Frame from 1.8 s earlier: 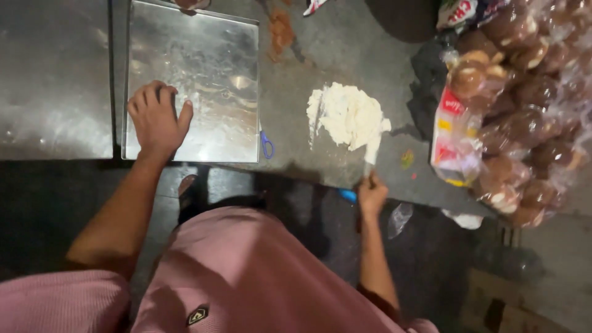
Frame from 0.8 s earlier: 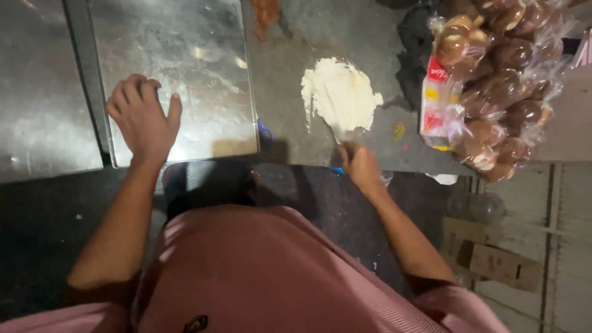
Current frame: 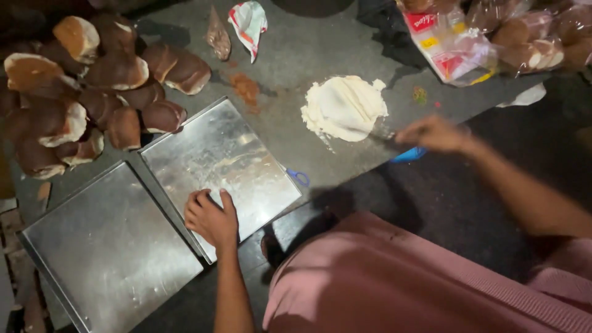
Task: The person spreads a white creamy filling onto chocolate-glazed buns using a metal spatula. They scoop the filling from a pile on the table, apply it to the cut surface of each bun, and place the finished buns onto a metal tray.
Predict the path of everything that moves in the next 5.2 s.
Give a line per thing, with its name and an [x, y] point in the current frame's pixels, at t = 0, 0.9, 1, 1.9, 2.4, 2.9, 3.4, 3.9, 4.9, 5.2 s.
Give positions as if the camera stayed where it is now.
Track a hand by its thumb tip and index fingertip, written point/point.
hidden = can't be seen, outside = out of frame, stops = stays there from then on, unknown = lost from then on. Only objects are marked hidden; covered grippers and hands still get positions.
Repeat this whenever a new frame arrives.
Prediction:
metal spatula: [377, 132] [347, 119] [373, 131] [380, 127] [383, 155] [363, 112] [415, 103] [370, 99] [374, 130] [358, 127]
right hand: [400, 140]/[396, 138] [368, 139]/[365, 141] [377, 145]/[376, 145] [400, 145]/[386, 129] [387, 179]/[390, 160] [369, 131]/[366, 113] [422, 129]/[420, 118] [389, 117]/[385, 105] [376, 139]/[378, 137] [376, 137]/[374, 136]

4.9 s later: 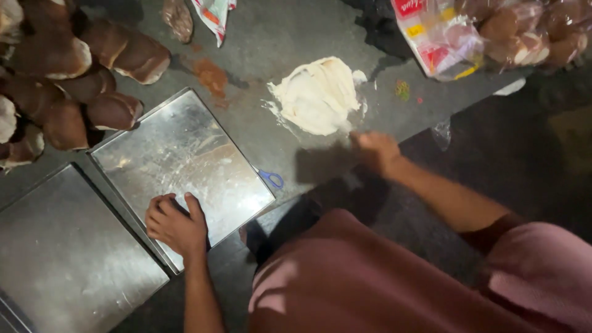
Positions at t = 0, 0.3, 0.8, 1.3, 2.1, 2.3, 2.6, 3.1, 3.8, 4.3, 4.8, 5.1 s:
metal spatula: [346, 128] [329, 125] [365, 113] [326, 111] [348, 149] [320, 148] [321, 136] [337, 96] [351, 107] [381, 89] [330, 107] [353, 111]
right hand: [347, 137]/[350, 135] [347, 137]/[345, 135] [367, 129]/[369, 129] [337, 128]/[337, 125] [359, 171]/[359, 156] [328, 173]/[327, 160] [341, 156]/[336, 137] [346, 123]/[349, 100] [367, 137]/[363, 121] [392, 127]/[393, 108] [345, 129]/[343, 110] [376, 127]/[368, 110]

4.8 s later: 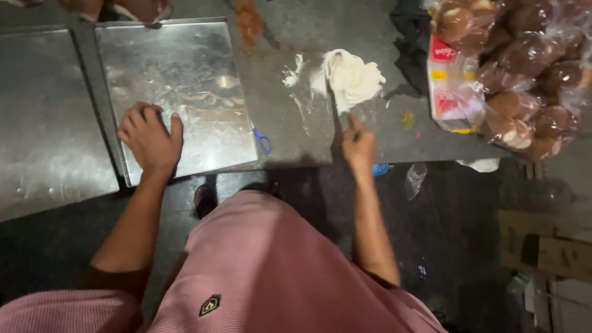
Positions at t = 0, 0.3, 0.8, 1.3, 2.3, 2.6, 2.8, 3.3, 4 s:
metal spatula: [342, 106] [360, 119] [353, 117] [391, 131] [328, 111] [320, 121] [341, 114] [318, 123] [349, 144]
right hand: [347, 131]/[352, 115] [374, 143]/[374, 124] [354, 126]/[355, 114] [410, 166]/[409, 148] [332, 123]/[333, 126] [328, 140]/[330, 134] [341, 130]/[342, 133] [326, 145]/[325, 140] [356, 181]/[361, 161]

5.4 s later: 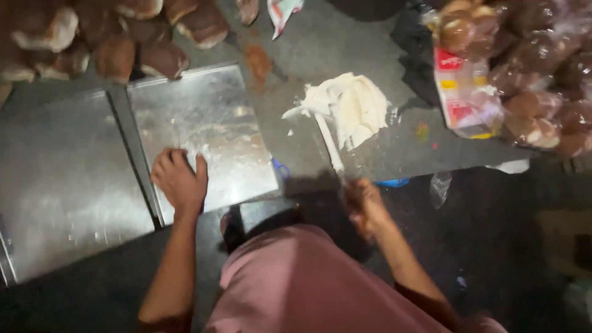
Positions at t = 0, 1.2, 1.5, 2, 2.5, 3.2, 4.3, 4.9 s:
metal spatula: [334, 159] [356, 171] [386, 147] [363, 102] [373, 147] [368, 148] [340, 157] [321, 163]
right hand: [349, 186]/[350, 181] [355, 187]/[355, 185] [383, 174]/[390, 158] [371, 142]/[368, 118] [382, 184]/[385, 168] [378, 179]/[372, 154] [343, 191]/[342, 172] [332, 180]/[334, 173]

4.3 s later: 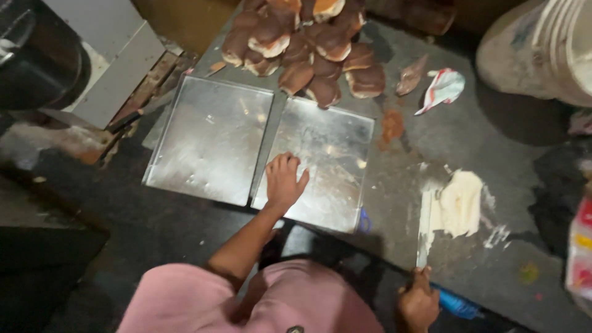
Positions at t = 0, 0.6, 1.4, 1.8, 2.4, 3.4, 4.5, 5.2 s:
metal spatula: [423, 250] [401, 243] [403, 201] [401, 213] [399, 206] stops
long black-handled knife: [150, 106] [150, 106] [157, 110] [150, 99] [322, 134] [418, 216] [482, 269] [382, 175]
left hand: [307, 171]/[298, 163] [307, 174]/[300, 164] [153, 128]/[128, 119] [132, 113]/[112, 114] [258, 170]/[274, 190] [333, 250]/[309, 266] [395, 284]/[379, 277] [333, 229]/[325, 233]
right hand: [407, 285]/[417, 266] [404, 267]/[409, 261] [393, 222]/[406, 221] [388, 229]/[403, 227] [374, 165]/[383, 149] [588, 209]/[572, 181] outside outside/[583, 246]

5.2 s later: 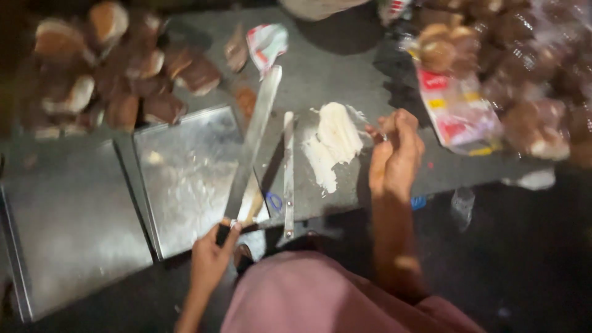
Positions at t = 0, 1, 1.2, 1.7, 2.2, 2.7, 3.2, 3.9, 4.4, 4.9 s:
long black-handled knife: [252, 153] [170, 121] [169, 110] [249, 152] [340, 158] [358, 180] [362, 197] [321, 160] [380, 176] [354, 191]
chocolate-glazed bun: [122, 109] [122, 109] [122, 109] [122, 109] [131, 113] [126, 119] [163, 146] [168, 162] [186, 163] [208, 159]
left hand: [237, 228]/[235, 235] [168, 190]/[170, 194] [161, 182]/[163, 183] [217, 172]/[221, 179] [108, 101]/[135, 98] [111, 113]/[129, 117] [146, 160]/[162, 151] [155, 166]/[166, 158] [179, 165]/[186, 155] [194, 157]/[209, 151]
right hand: [405, 117]/[398, 119] [271, 63]/[271, 64] [259, 133]/[271, 111] [254, 134]/[260, 120] [337, 188]/[348, 170] [365, 213]/[368, 188] [362, 210]/[364, 194] [334, 186]/[333, 169] [382, 190]/[382, 173] [364, 213]/[362, 199]

